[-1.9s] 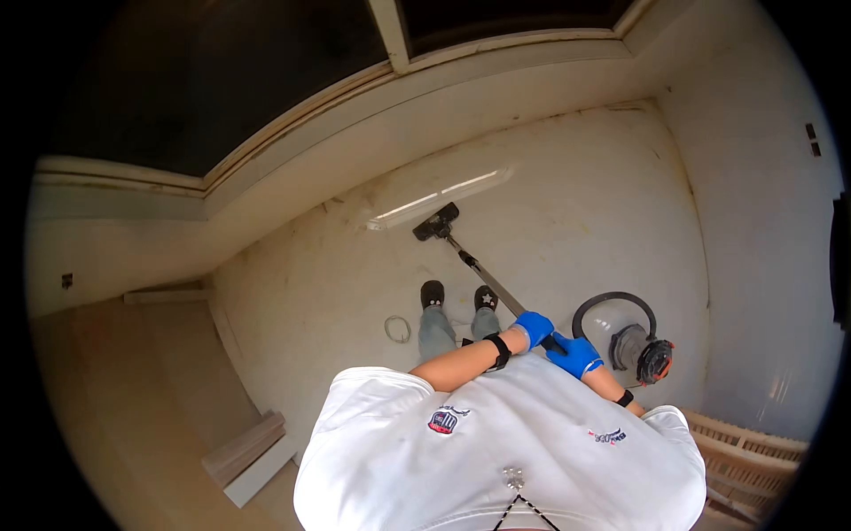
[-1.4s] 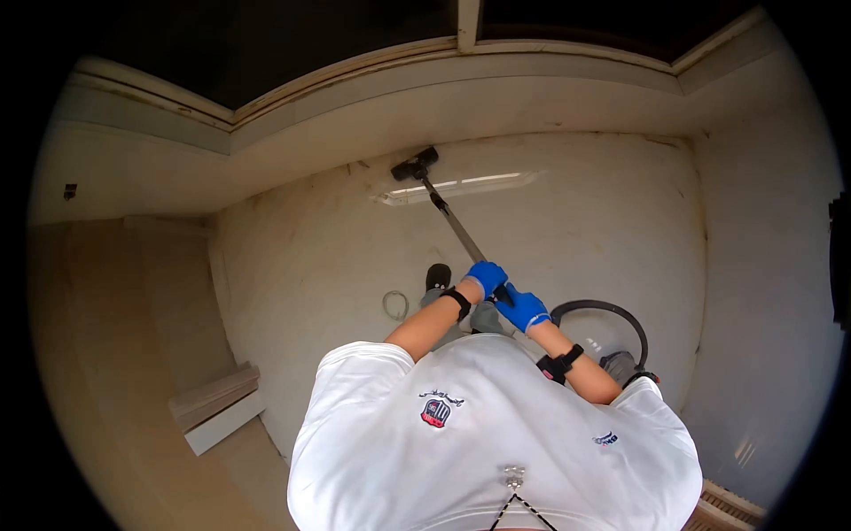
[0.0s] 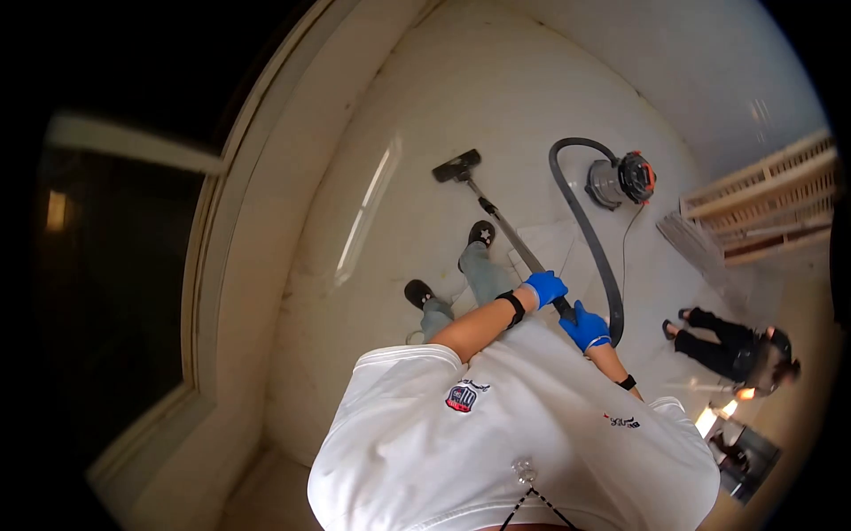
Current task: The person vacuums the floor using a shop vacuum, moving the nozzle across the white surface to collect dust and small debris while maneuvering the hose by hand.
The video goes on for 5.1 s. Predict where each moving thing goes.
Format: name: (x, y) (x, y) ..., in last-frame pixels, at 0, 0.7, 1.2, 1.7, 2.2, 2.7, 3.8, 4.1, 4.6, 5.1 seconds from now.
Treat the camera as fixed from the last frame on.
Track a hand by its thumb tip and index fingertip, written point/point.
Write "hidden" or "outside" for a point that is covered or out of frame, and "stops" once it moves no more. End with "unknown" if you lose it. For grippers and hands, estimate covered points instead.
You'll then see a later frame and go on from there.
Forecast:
vacuum wand with floor nozzle and hose: (513, 239) (612, 138) (621, 77) (653, 65) (676, 71) (697, 99) (716, 115) (717, 111) (733, 135) (720, 128)
left hand: (551, 289)/(557, 288) (611, 168)/(604, 166) (601, 93)/(599, 102) (645, 68)/(640, 72) (669, 80)/(664, 82) (691, 100)/(686, 101) (690, 76)/(688, 79) (691, 69)/(688, 73) (690, 68)/(688, 71) (700, 82)/(698, 84)
right hand: (561, 316)/(577, 298) (606, 166)/(608, 171) (616, 70)/(609, 76) (641, 58)/(633, 59) (673, 69)/(669, 67) (691, 92)/(688, 93) (711, 107)/(708, 113) (712, 104)/(710, 112) (727, 131)/(726, 133) (718, 124)/(715, 132)

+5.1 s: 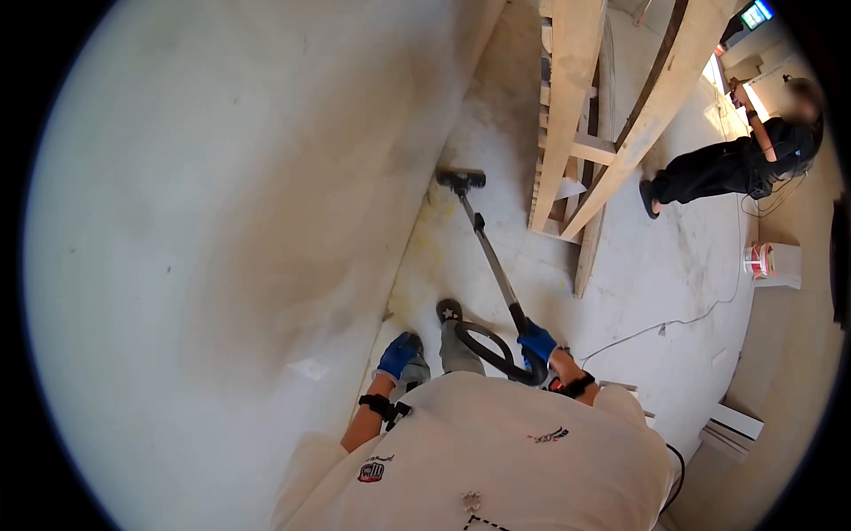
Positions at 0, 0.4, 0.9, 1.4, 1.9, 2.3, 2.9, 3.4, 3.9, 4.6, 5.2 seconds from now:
vacuum wand with floor nozzle and hose: (492, 259) (481, 223) (481, 254) (474, 262) (498, 282) (520, 243) (524, 235) (490, 258) (480, 242) (473, 262) (499, 249)
left hand: (410, 346)/(408, 330) (419, 338)/(416, 326) (478, 327)/(477, 301) (482, 327)/(482, 302) (456, 343)/(455, 319) (439, 342)/(435, 322) (450, 326)/(446, 304) (436, 329)/(430, 309) (424, 337)/(417, 316) (420, 340)/(414, 319) (413, 344)/(409, 326)
right hand: (517, 334)/(523, 316) (489, 281)/(491, 274) (503, 340)/(507, 323) (483, 325)/(487, 313) (545, 351)/(550, 325) (586, 285)/(587, 267) (583, 291)/(582, 293) (513, 308)/(512, 317) (498, 311)/(500, 313) (491, 322)/(492, 326) (520, 307)/(516, 310)

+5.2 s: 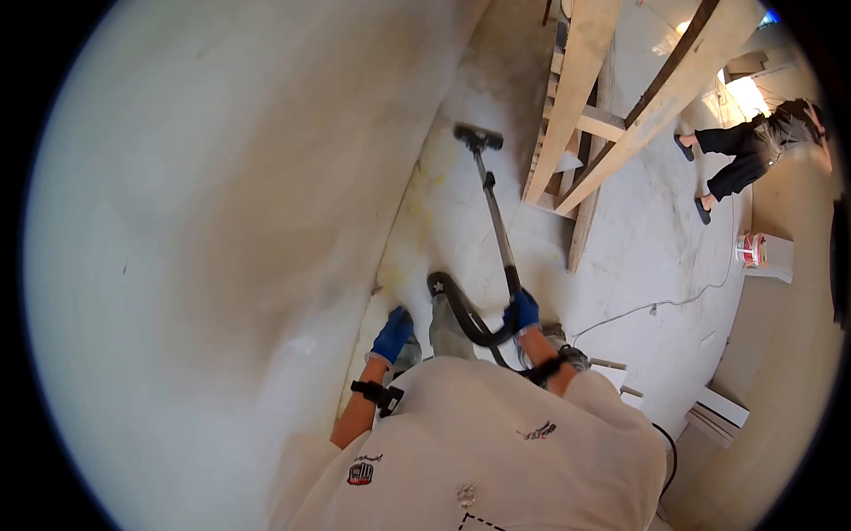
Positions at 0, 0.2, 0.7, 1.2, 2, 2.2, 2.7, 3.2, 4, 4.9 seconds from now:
vacuum wand with floor nozzle and hose: (497, 223) (501, 147) (505, 169) (488, 180) (473, 226) (470, 220) (506, 161) (484, 319) (466, 290) (494, 346)
left hand: (406, 324)/(401, 305) (403, 330)/(398, 311) (420, 327)/(413, 309) (409, 319)/(400, 299) (405, 327)/(395, 304) (397, 328)/(390, 306) (407, 338)/(400, 316) (490, 371)/(479, 356) (483, 324)/(464, 310) (495, 391)/(486, 391)
right hand: (518, 285)/(514, 288) (505, 183)/(502, 190) (514, 234)/(508, 240) (484, 243)/(480, 248) (470, 304)/(463, 311) (467, 296)/(459, 301) (497, 200)/(492, 211) (494, 415)/(494, 419) (464, 369)/(466, 373) (489, 433)/(483, 432)

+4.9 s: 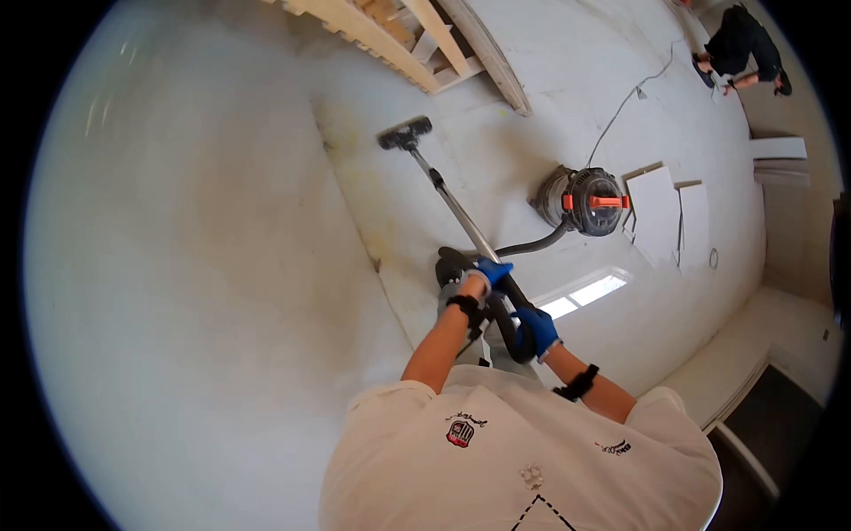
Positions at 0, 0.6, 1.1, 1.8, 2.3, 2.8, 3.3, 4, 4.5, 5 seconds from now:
vacuum wand with floor nozzle and hose: (459, 214) (507, 260) (497, 168) (509, 171) (529, 218) (523, 268) (475, 216) (606, 302) (523, 294) (580, 358)
left hand: (511, 262)/(504, 269) (545, 325)/(536, 326) (524, 219)/(519, 227) (535, 229)/(531, 236) (559, 279)/(555, 287) (568, 327)/(562, 336) (510, 253)/(511, 261) (650, 319)/(648, 321) (538, 296)/(541, 303) (609, 359)/(609, 356)
right hand: (523, 309)/(518, 312) (542, 376)/(543, 378) (525, 260)/(521, 265) (533, 272)/(533, 278) (557, 337)/(560, 336) (573, 393)/(577, 385) (522, 318)/(526, 311) (676, 365)/(676, 354) (584, 350)/(580, 338) (643, 412)/(647, 394)

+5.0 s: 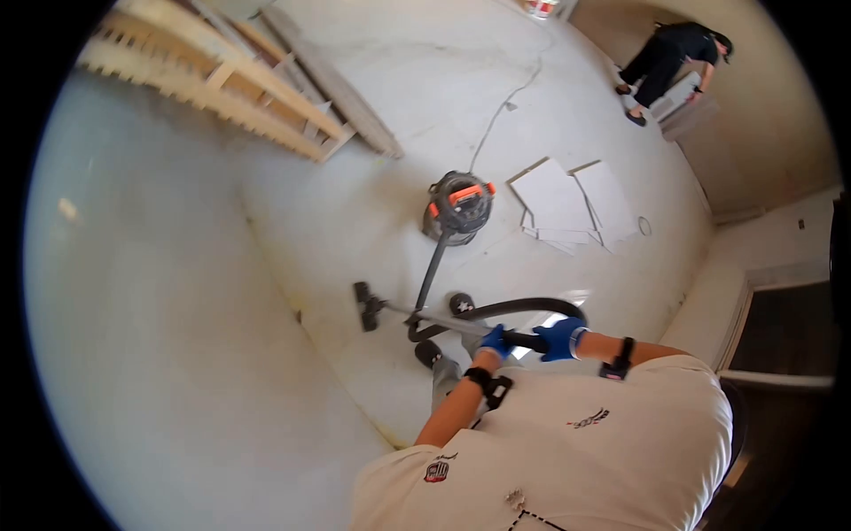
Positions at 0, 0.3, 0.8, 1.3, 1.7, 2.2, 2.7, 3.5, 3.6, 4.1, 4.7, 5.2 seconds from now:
vacuum wand with floor nozzle and hose: (449, 323) (431, 336) (365, 343) (470, 340) (467, 331) (477, 330) (534, 348) (549, 349) (553, 336) (513, 192) (556, 243) (537, 217)
left hand: (501, 327)/(504, 326) (494, 330)/(497, 332) (422, 335)/(426, 338) (520, 352)/(522, 363) (501, 334)/(503, 339) (495, 323)/(499, 323) (526, 327)/(533, 332) (543, 325)/(546, 320) (540, 311)/(546, 305) (502, 157)/(505, 154) (540, 218)/(539, 214) (520, 182)/(521, 182)
right hand: (539, 353)/(539, 335) (526, 371)/(519, 355) (449, 377)/(453, 364) (554, 391)/(559, 379) (549, 388)/(555, 378) (570, 349)/(569, 337) (605, 304)/(595, 298) (583, 297)/(571, 295) (582, 278)/(569, 277) (533, 109)/(519, 117) (556, 168)/(545, 181) (532, 134)/(523, 147)

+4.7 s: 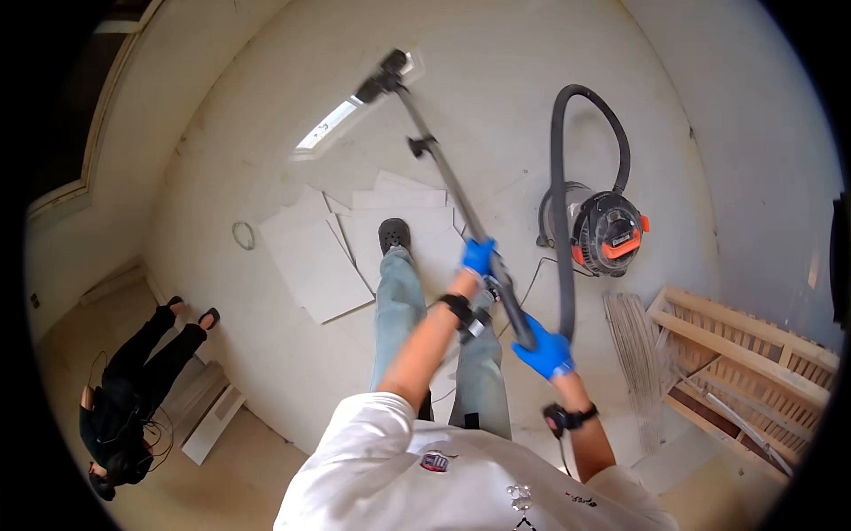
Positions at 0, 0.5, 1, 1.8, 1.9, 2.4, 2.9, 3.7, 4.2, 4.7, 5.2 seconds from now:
vacuum wand with floor nozzle and hose: (459, 196) (493, 238) (513, 244) (510, 236) (502, 232) (258, 187) (265, 174) (163, 182) (217, 107) (181, 103) outside
left hand: (493, 237)/(492, 244) (541, 292)/(534, 294) (576, 294)/(570, 298) (582, 288)/(577, 293) (577, 284)/(572, 288) (296, 183)/(307, 188) (329, 171)/(338, 180) (191, 167)/(198, 168) (226, 70)/(236, 80) (211, 100)/(218, 102) (286, 7)/(298, 11)
right hand: (516, 343)/(528, 311) (563, 384)/(574, 357) (609, 394)/(619, 358) (614, 398)/(628, 363) (611, 395)/(625, 358) (312, 234)/(311, 203) (279, 239)/(280, 200) (173, 167)/(178, 149) (194, 63)/(201, 41) (178, 89)/(196, 71) outside

